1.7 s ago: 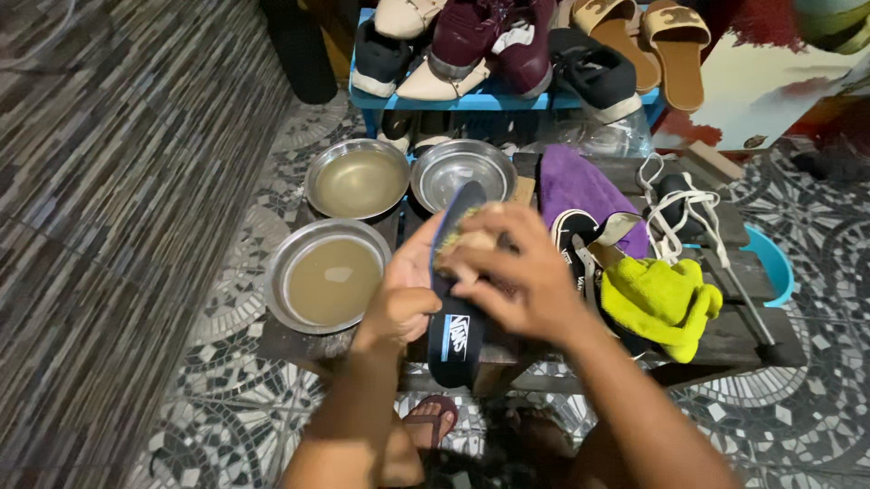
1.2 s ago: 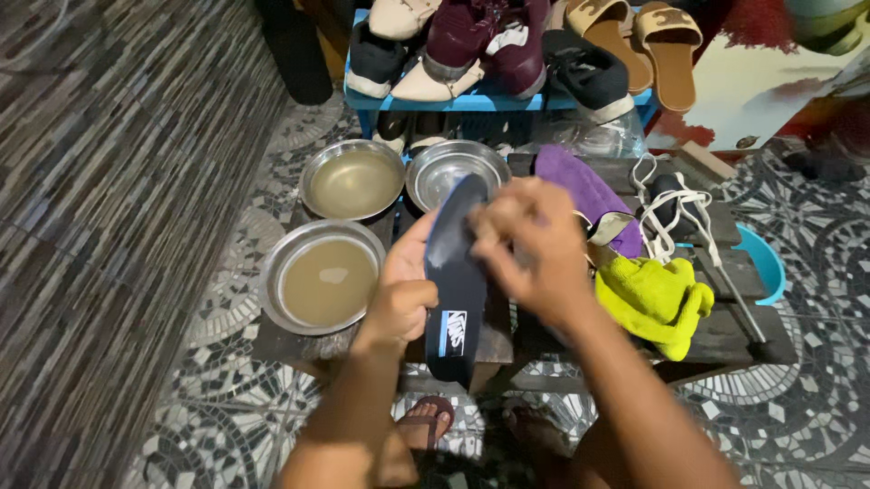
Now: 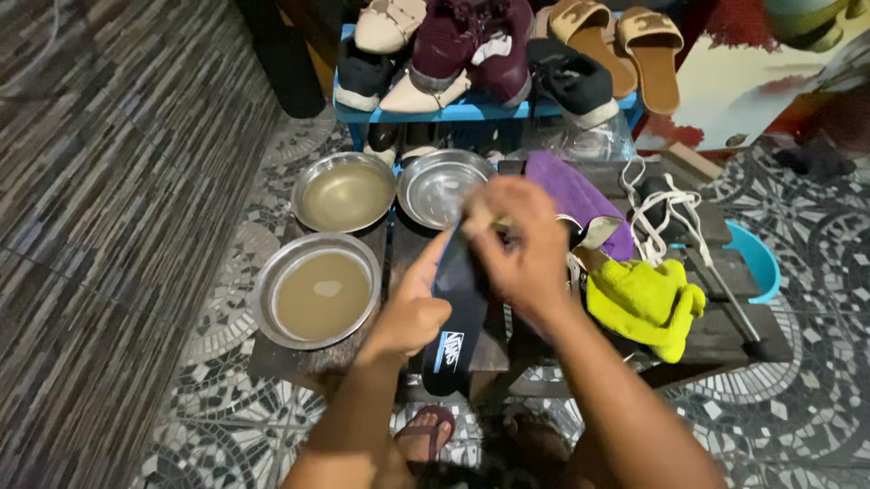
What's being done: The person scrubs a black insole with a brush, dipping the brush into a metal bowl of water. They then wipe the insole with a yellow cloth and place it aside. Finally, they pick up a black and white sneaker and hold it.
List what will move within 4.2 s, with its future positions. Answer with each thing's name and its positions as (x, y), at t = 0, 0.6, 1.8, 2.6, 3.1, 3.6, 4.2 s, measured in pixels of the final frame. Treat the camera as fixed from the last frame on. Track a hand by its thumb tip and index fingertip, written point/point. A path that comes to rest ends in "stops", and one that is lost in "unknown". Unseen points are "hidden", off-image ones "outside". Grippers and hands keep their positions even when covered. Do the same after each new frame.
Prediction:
black Vans insole: (459, 292) (460, 291) (449, 294) (405, 264) (408, 269) (471, 286) (500, 290)
wooden scrub brush: (489, 217) (494, 218) (476, 219) (496, 225) hidden hidden (445, 248)
yellow cloth: (644, 304) (644, 304) (644, 304) (644, 304) (644, 304) (645, 297) (572, 298)
left hand: (435, 314)/(452, 224) (445, 319)/(462, 228) (433, 325)/(449, 228) (387, 295)/(392, 206) (380, 268)/(390, 228) (433, 230)/(497, 227) (467, 237)/(484, 193)
right hand: (463, 225)/(480, 202) (474, 226)/(482, 198) (465, 232)/(469, 203) (484, 236)/(493, 204) (449, 269)/(462, 234) (601, 324)/(622, 228) (566, 290)/(578, 263)

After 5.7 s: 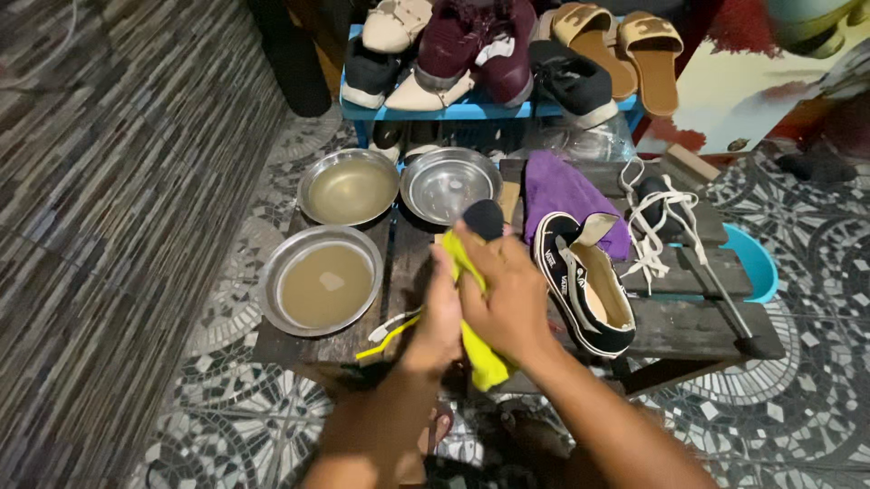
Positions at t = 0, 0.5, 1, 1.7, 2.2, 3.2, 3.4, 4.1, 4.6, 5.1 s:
black Vans insole: (478, 288) (450, 279) (452, 298) (467, 296) (471, 298) (492, 329) (505, 323) (505, 322) (469, 294) (430, 263)
yellow cloth: (473, 312) (467, 302) (470, 318) (479, 272) (481, 280) (474, 218) (518, 177) (495, 190) (427, 256) (468, 332)
left hand: (441, 244)/(478, 218) (399, 231)/(440, 182) (386, 226)/(466, 189) (430, 239)/(480, 216) (445, 247)/(467, 223) (455, 238)/(493, 229) (455, 241)/(493, 237) (470, 245)/(496, 235) (377, 238)/(440, 195) (344, 219)/(392, 205)
right hand: (483, 247)/(481, 218) (448, 275)/(444, 253) (448, 280)/(444, 261) (467, 220)/(468, 203) (463, 222)/(467, 208) (472, 225)/(474, 178) (518, 196)/(527, 145) (503, 203)/(489, 160) (441, 291)/(415, 252) (479, 353)/(437, 314)

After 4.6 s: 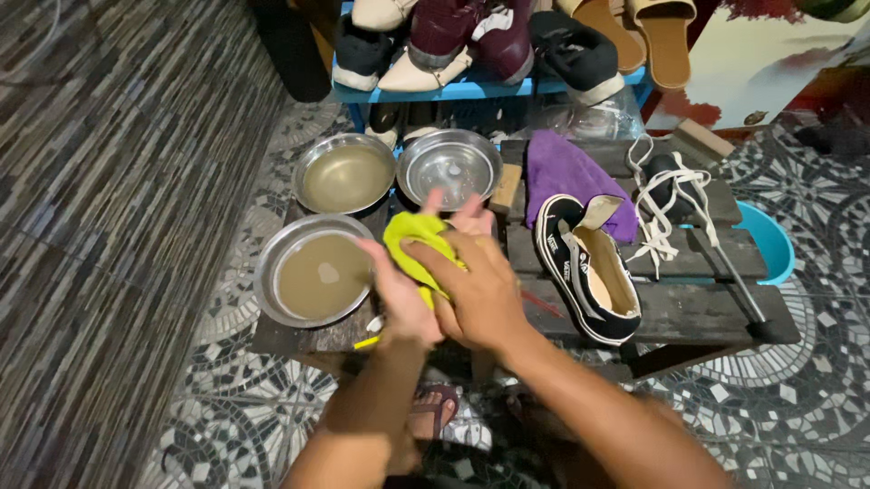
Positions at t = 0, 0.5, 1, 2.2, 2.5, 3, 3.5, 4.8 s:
black Vans insole: (466, 288) (424, 258) (481, 320) (484, 226) (488, 209) (539, 182) (599, 184) (471, 252)
yellow cloth: (419, 251) (463, 329) (459, 219) (527, 295) (512, 283) (470, 255) (433, 246) (391, 232)
left hand: (368, 234)/(434, 186) (333, 215)/(383, 199) (430, 244)/(464, 223) (366, 205)/(412, 200) (423, 219)/(448, 206) (431, 208)/(447, 198) (401, 209)/(414, 195) (419, 207)/(404, 187)
right hand: (435, 286)/(407, 247) (476, 349)/(432, 310) (443, 234)/(439, 198) (483, 250)/(482, 224) (497, 241)/(495, 207) (536, 210)/(538, 218) (582, 198)/(575, 184) (491, 291)/(448, 226)

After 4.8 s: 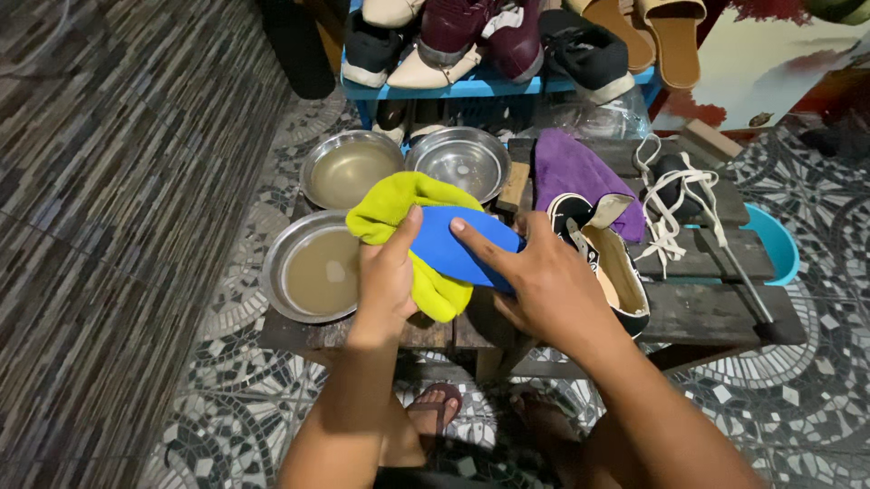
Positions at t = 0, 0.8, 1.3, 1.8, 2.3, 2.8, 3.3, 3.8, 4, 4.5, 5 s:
black Vans insole: (483, 251) (518, 228) (492, 262) (491, 250) (504, 246) (437, 230) (413, 219) (425, 209) (440, 201) (502, 259) (700, 241)
yellow cloth: (405, 231) (455, 271) (469, 335) (702, 236) (626, 254) (662, 278) stops
left hand: (432, 206)/(416, 186) (448, 206)/(454, 199) (427, 230)/(460, 207) (424, 201)/(476, 195) (426, 195)/(501, 190) (340, 228)/(399, 169) (332, 218)/(371, 180) (374, 208)/(399, 172) (407, 206)/(396, 175) (430, 206)/(424, 190) (483, 201)/(522, 201)
right hand: (502, 291)/(461, 225) (520, 240)/(514, 234) (483, 271)/(480, 244) (667, 243)/(652, 218) (612, 302)/(629, 291) (499, 282)/(497, 257) (494, 250)/(490, 230) (501, 258)/(505, 233) (514, 240)/(516, 224) (518, 309)/(517, 289) (679, 260)/(676, 281)

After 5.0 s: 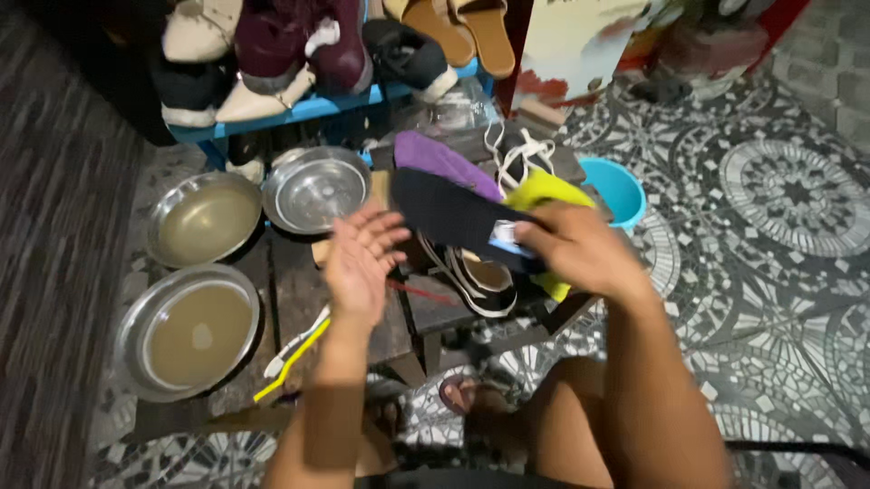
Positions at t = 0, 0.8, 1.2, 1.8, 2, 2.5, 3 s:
black Vans insole: (469, 220) (475, 221) (439, 207) stops
black and white sneaker: (472, 272) (472, 272) (459, 249) (338, 258) (335, 294) (342, 311) (344, 253)
left hand: (333, 218)/(377, 207) (362, 242)/(390, 241) (364, 256)/(363, 241) (247, 237)/(326, 221) (248, 240)/(327, 227) (179, 278)/(303, 230) (286, 268)/(365, 236)
right hand: (517, 225)/(524, 243) (518, 249)/(555, 226) (488, 273)/(493, 251) (448, 223)/(436, 192) (424, 254)/(412, 226) (437, 275)/(430, 254) (439, 249)/(440, 228)

